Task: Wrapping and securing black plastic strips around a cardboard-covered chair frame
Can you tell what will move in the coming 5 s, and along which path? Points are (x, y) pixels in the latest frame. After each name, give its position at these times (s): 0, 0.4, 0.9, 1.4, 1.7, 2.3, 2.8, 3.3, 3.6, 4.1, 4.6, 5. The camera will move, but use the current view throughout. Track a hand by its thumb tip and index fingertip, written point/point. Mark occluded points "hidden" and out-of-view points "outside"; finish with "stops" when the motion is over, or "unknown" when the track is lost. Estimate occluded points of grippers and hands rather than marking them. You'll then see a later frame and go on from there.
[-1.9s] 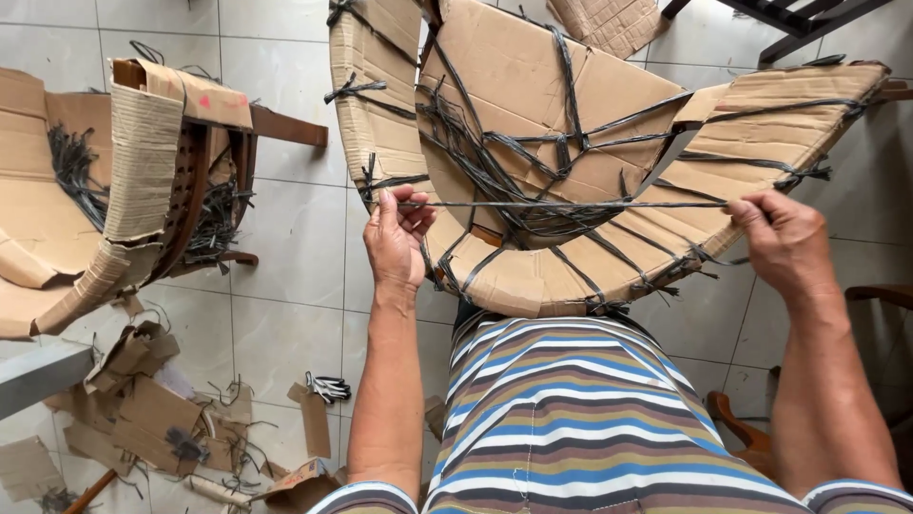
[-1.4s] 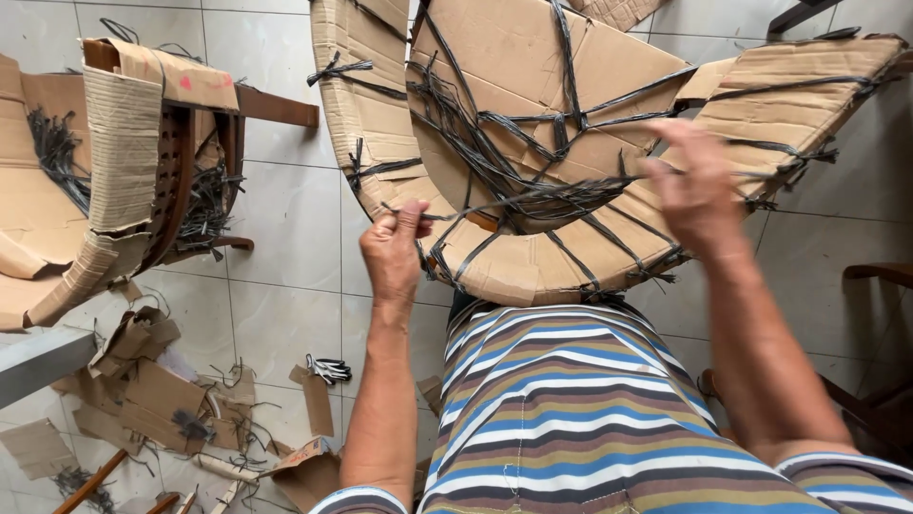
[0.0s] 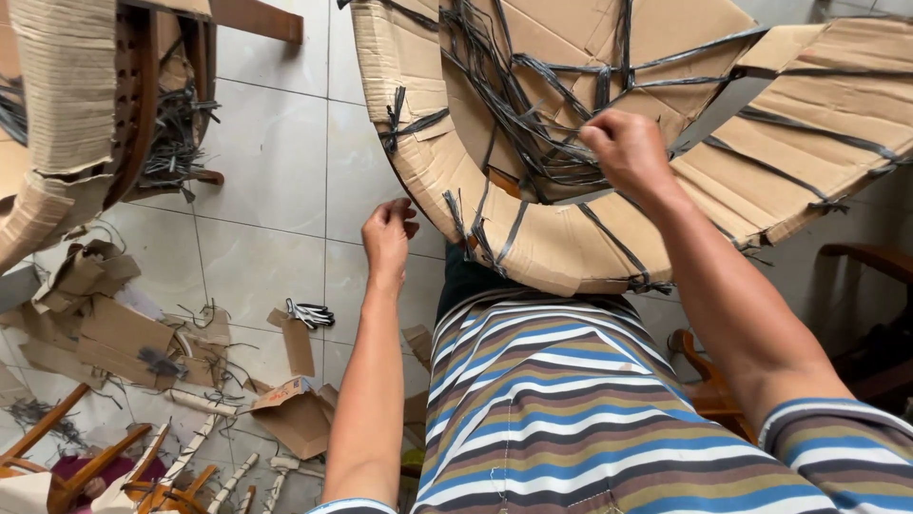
black plastic strip: (535, 154) (491, 142) (489, 135) (463, 156) (428, 188) (422, 190) (428, 182) (423, 189) (418, 184) (412, 188) (418, 201) (427, 192)
left hand: (404, 199)/(409, 202) (424, 183)/(428, 192) (424, 188)/(422, 204) (352, 219)/(353, 229) (373, 214)/(373, 223) (413, 177)/(420, 187) (426, 189)/(424, 186) (432, 193)/(438, 191) (430, 179)/(435, 191) (407, 160)/(410, 172) (405, 200)/(403, 188) (431, 204)/(420, 209)
right hand: (578, 131)/(579, 131) (515, 132)/(511, 132) (494, 141)/(497, 156) (529, 146)/(539, 155) (478, 173)/(483, 171) (426, 192)/(433, 199) (438, 184)/(431, 173) (420, 199)/(414, 187) (419, 191)/(413, 170) (413, 204)/(414, 199) (429, 201)/(437, 204) (426, 195)/(429, 193)

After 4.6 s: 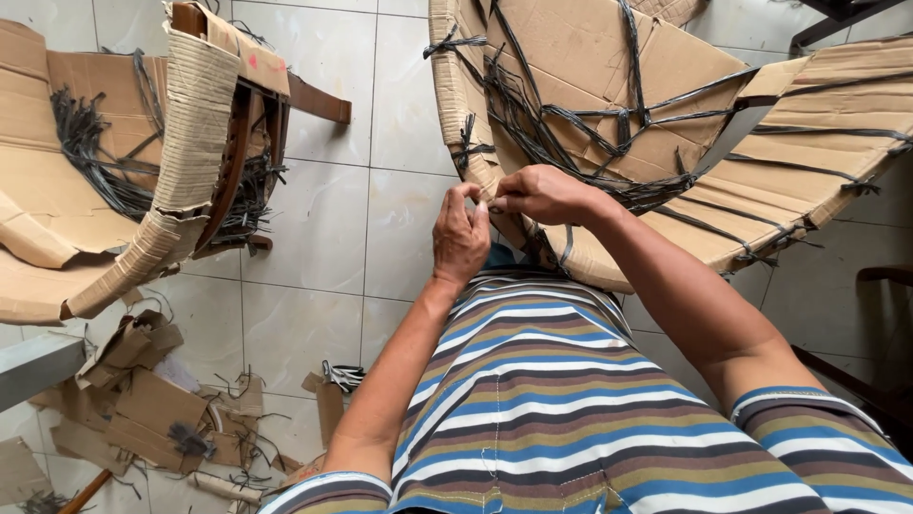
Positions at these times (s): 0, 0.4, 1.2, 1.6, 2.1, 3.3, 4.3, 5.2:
black plastic strip: (489, 206) (494, 201) (502, 194) (491, 176) (493, 191) (492, 186) (495, 199) (486, 148)
left hand: (479, 204)/(477, 193) (497, 213)/(487, 218) (499, 183)/(500, 188) (499, 190)/(497, 189) (485, 183)/(485, 181) (482, 196)/(485, 187) (474, 207)/(467, 196) (458, 110)/(423, 85)
right hand: (499, 205)/(504, 210) (495, 201)/(496, 202) (517, 185)/(523, 186) (512, 157)/(499, 159) (500, 188)/(500, 186) (494, 197)/(495, 198) (522, 185)/(520, 190) (600, 184)/(595, 185)

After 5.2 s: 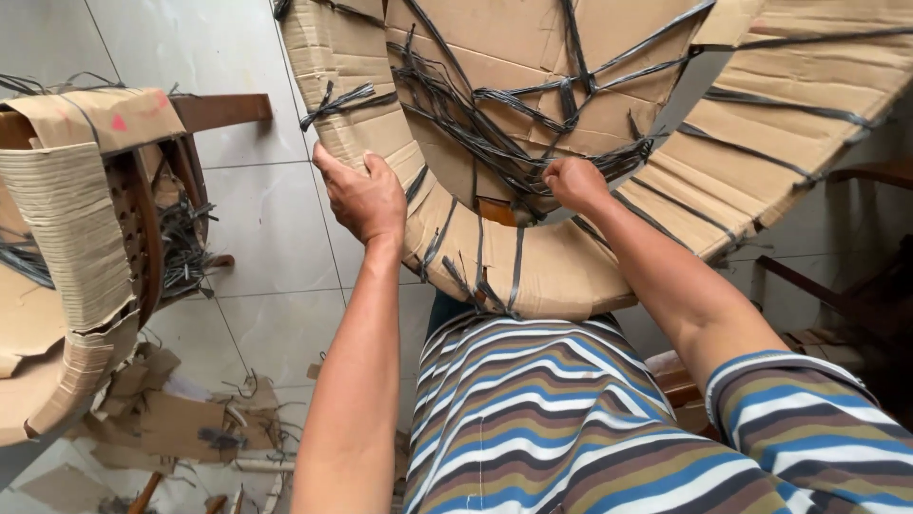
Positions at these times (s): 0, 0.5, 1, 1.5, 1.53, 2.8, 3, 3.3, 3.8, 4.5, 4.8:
black plastic strip: hidden (513, 144) (493, 115) (627, 98) (634, 94) (565, 197) (542, 214) (582, 192) (672, 321) (433, 308) (399, 323)
left hand: (369, 160)/(320, 143) (364, 156)/(315, 136) (363, 155)/(316, 139) (360, 160)/(321, 145) (362, 159)/(322, 145) (515, 186)/(532, 168) (536, 200)/(555, 191) (537, 205)/(545, 197) (535, 223)/(509, 150) (374, 301)/(393, 329) (344, 328)/(360, 332)
right hand: (548, 179)/(544, 178) (516, 148)/(523, 142) (511, 139)/(515, 134) (669, 80)/(675, 37) (686, 85)/(695, 41) (648, 224)/(631, 191) (556, 228)/(552, 187) (710, 202)/(666, 203) (878, 240)/(851, 293) (481, 303)/(478, 297) (450, 317)/(448, 316)

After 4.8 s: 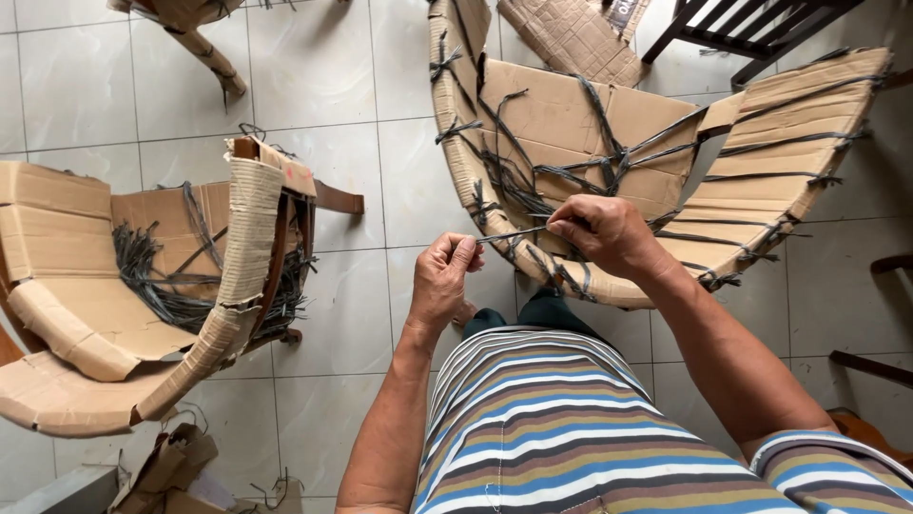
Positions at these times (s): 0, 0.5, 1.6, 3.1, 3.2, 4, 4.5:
black plastic strip: (514, 234) (457, 246) (516, 23) (501, 21) (502, 9) (491, 44) (495, 44)
left hand: (471, 238)/(480, 249) (408, 253)/(421, 294) (393, 48)/(401, 65) (400, 14)/(389, 26) (425, 7)/(417, 21) (469, 58)/(458, 67) (470, 56)/(461, 66)
right hand: (554, 226)/(553, 225) (500, 222)/(506, 233) (557, 51)/(556, 52) (570, 46)/(560, 67) (554, 34)/(546, 56) (522, 23)/(514, 26) (532, 34)/(531, 18)

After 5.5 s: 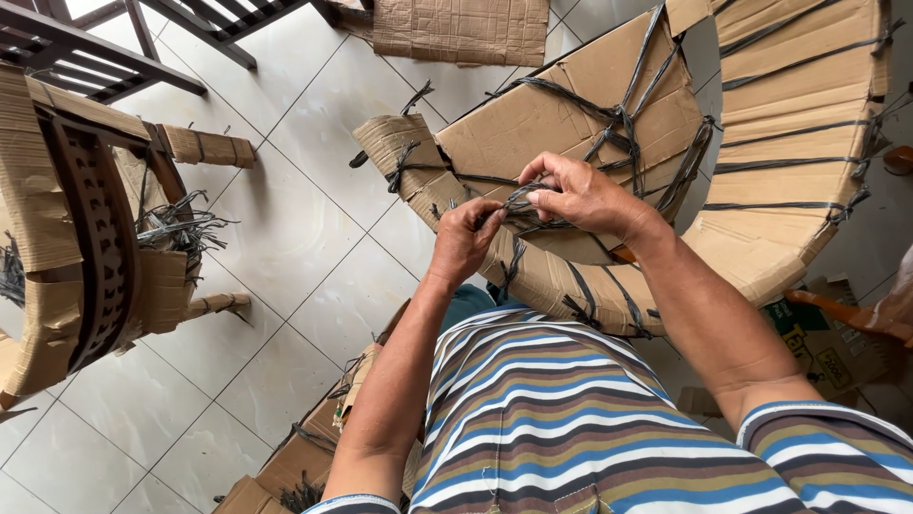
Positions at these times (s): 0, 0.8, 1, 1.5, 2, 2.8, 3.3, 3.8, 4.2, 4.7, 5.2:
black plastic strip: (502, 207) (493, 194) (490, 189) (490, 191) (437, 176) (418, 195) (431, 194) (428, 201) (434, 195) (421, 196) (413, 199)
tangled black plastic strip: (528, 197) (525, 194) (572, 170) (629, 65) stops
left hand: (503, 213)/(504, 207) (487, 199)/(493, 205) (484, 198)/(490, 205) (482, 200)/(487, 206) (396, 185)/(402, 175) (406, 189)/(403, 184) (429, 207)/(435, 203) (438, 201)/(440, 210) (426, 190)/(437, 206) (414, 190)/(426, 206) (395, 180)/(408, 196)
right hand: (533, 201)/(518, 185) (521, 221)/(524, 220) (601, 153)/(592, 163) (509, 223)/(499, 177) (455, 159)/(456, 185) (405, 204)/(431, 229) (427, 187)/(431, 210) (427, 196)/(429, 194) (442, 189)/(439, 191) (432, 215)/(416, 185) (419, 212)/(425, 214)

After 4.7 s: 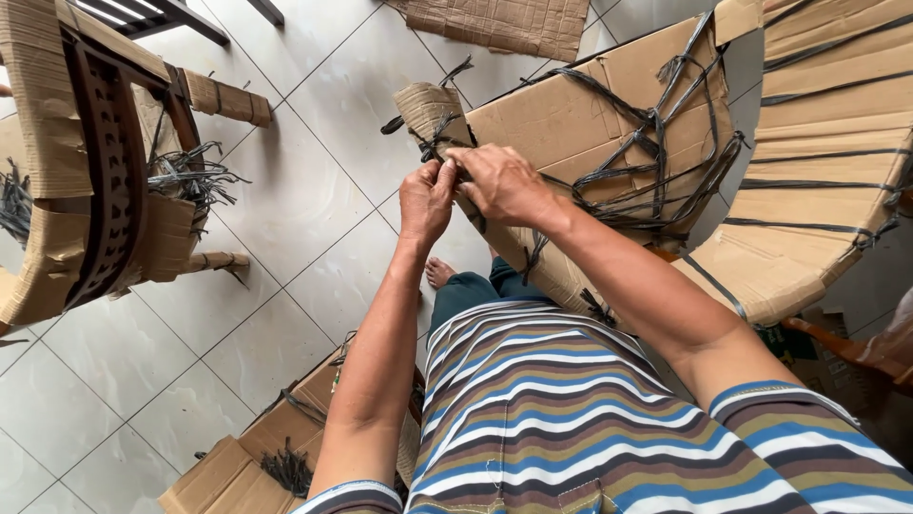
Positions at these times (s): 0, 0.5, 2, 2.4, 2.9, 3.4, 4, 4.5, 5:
left hand: (446, 163)/(455, 180) (427, 150)/(438, 168) (461, 185)/(457, 183) (443, 181)/(446, 171) (431, 195)/(433, 188) (424, 211)/(427, 213) (469, 170)/(473, 161) (451, 153)/(456, 160) (443, 154)/(444, 160)
right hand: (464, 189)/(451, 156) (452, 184)/(457, 187) (455, 171)/(451, 182) (452, 164)/(449, 172) (454, 165)/(451, 174) (500, 151)/(503, 161) (464, 153)/(471, 159) (465, 155)/(460, 156) (467, 165)/(457, 156)

